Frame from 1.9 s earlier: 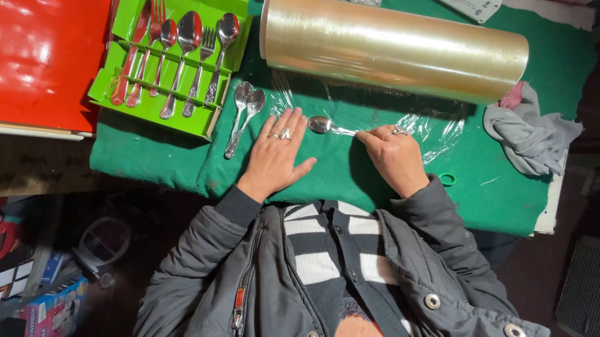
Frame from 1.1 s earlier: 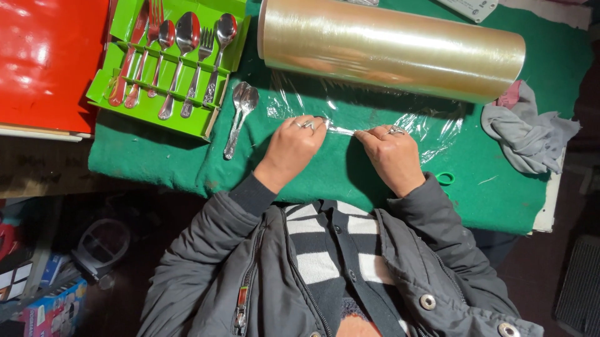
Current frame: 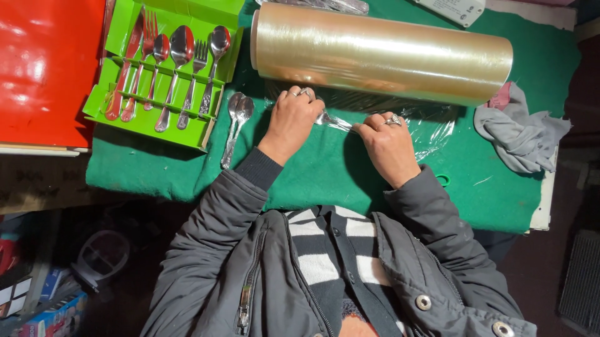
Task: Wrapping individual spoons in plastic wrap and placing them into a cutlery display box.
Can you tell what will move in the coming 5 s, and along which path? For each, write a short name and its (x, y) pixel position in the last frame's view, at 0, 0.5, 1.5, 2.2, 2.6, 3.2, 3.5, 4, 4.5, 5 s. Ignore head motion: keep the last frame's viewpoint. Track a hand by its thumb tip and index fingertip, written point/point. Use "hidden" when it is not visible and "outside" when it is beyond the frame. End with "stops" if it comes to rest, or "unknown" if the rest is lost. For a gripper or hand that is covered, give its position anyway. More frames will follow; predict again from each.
left hand: (314, 110)/(314, 113) (298, 100)/(305, 93) (331, 163)/(313, 105) (321, 154)/(274, 99) (344, 171)/(330, 114) stops
right hand: (364, 137)/(356, 128) (366, 137)/(355, 127) (362, 138)/(354, 128) (363, 138)/(354, 128) (377, 140)/(366, 126) (403, 160)/(412, 142) (411, 153)/(413, 151) (393, 153)/(404, 144) (413, 145)/(420, 143) (420, 142)/(429, 136)

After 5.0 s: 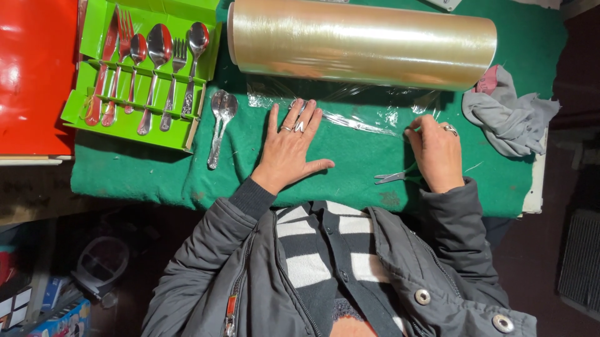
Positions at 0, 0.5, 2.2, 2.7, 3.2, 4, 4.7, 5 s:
green-handled scissors: (403, 175) hidden (410, 172) (415, 169) (455, 158) (464, 147) (454, 141) (446, 138)
right hand: (407, 133)/(416, 127) (374, 158)/(383, 123) (418, 190)/(413, 174) (425, 187)/(418, 160) (456, 177)/(457, 158) (483, 160)/(469, 152) (472, 156)/(459, 148) (464, 153)/(454, 145)

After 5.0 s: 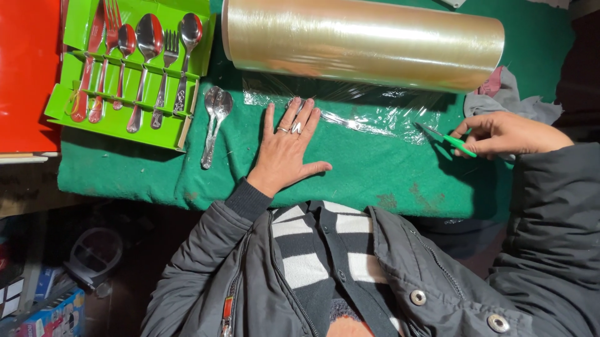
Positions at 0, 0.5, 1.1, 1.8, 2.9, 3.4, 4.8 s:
green-handled scissors: (446, 139) (439, 136) (430, 133) (419, 130) (399, 127) (384, 125) (355, 120)
right hand: (464, 151)/(454, 143) (454, 147)/(448, 141) (444, 145)/(440, 140) (430, 144)/(430, 139) (407, 142)/(413, 139) (393, 141)/(396, 133) (367, 135)/(368, 125)

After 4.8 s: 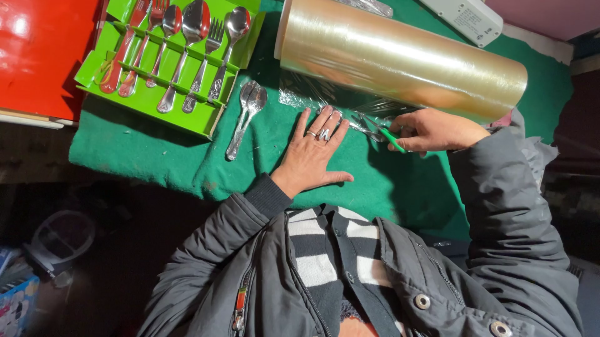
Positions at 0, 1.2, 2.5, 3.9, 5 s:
green-handled scissors: (382, 132) (361, 122) (352, 120) (319, 104) (327, 168)
right hand: (394, 148)/(392, 139) (374, 138)/(373, 129) (362, 136)/(364, 128) (333, 117)/(334, 106) (346, 182)/(339, 161)

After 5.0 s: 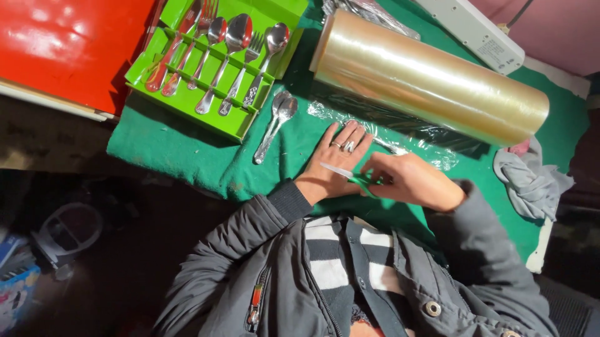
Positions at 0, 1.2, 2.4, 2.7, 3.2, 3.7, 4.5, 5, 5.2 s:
small steel spoon: (377, 139) (384, 139) (377, 139) (379, 142) (385, 146) (380, 144) (385, 147) (387, 146) (383, 155)
green-handled scissors: (354, 178) (406, 198) stops
sheet of clear plastic wrap: (382, 139) (406, 137) (395, 137) (397, 140) (403, 144) (396, 141) (404, 143) (397, 138) (397, 147)
left hand: (369, 186)/(369, 134) (365, 128)/(367, 106) (365, 129)/(372, 117) (366, 130)/(369, 123) (368, 129)/(367, 126) (368, 134)/(368, 131) (369, 122)/(356, 96) (374, 160)/(377, 126) (387, 166)/(393, 143)
right hand: (371, 193)/(366, 172) (407, 143)/(410, 126) (401, 146)/(397, 137) (397, 155)/(391, 145) (398, 168)/(401, 163) (389, 147)/(388, 142) (392, 151)/(395, 147) (395, 150)/(397, 150) (393, 161)/(390, 165)

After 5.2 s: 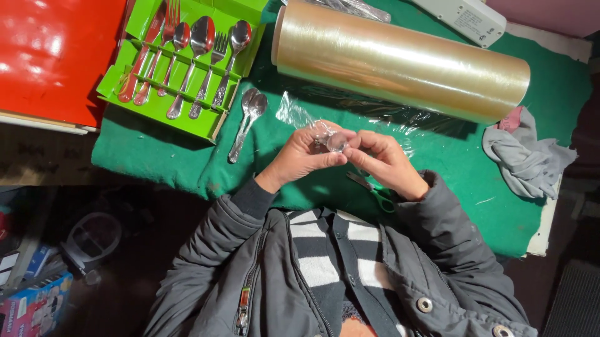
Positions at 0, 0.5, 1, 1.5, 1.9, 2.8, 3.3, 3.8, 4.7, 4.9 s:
left hand: (342, 158)/(347, 135) (344, 147)/(344, 134) (331, 131)/(329, 129) (333, 146)/(335, 122) (332, 128)/(333, 128) (328, 127)/(331, 132) (334, 131)/(330, 127) (340, 139)/(333, 125) (337, 147)/(342, 125) (333, 143)/(335, 124)
right hand: (349, 152)/(349, 157) (345, 152)/(347, 156) (344, 152)/(347, 155) (347, 149)/(348, 151) (344, 151)/(346, 152) (345, 152)/(342, 154) (345, 151)/(342, 154) (344, 148)/(338, 150) (350, 142)/(358, 139) (350, 142)/(358, 138)

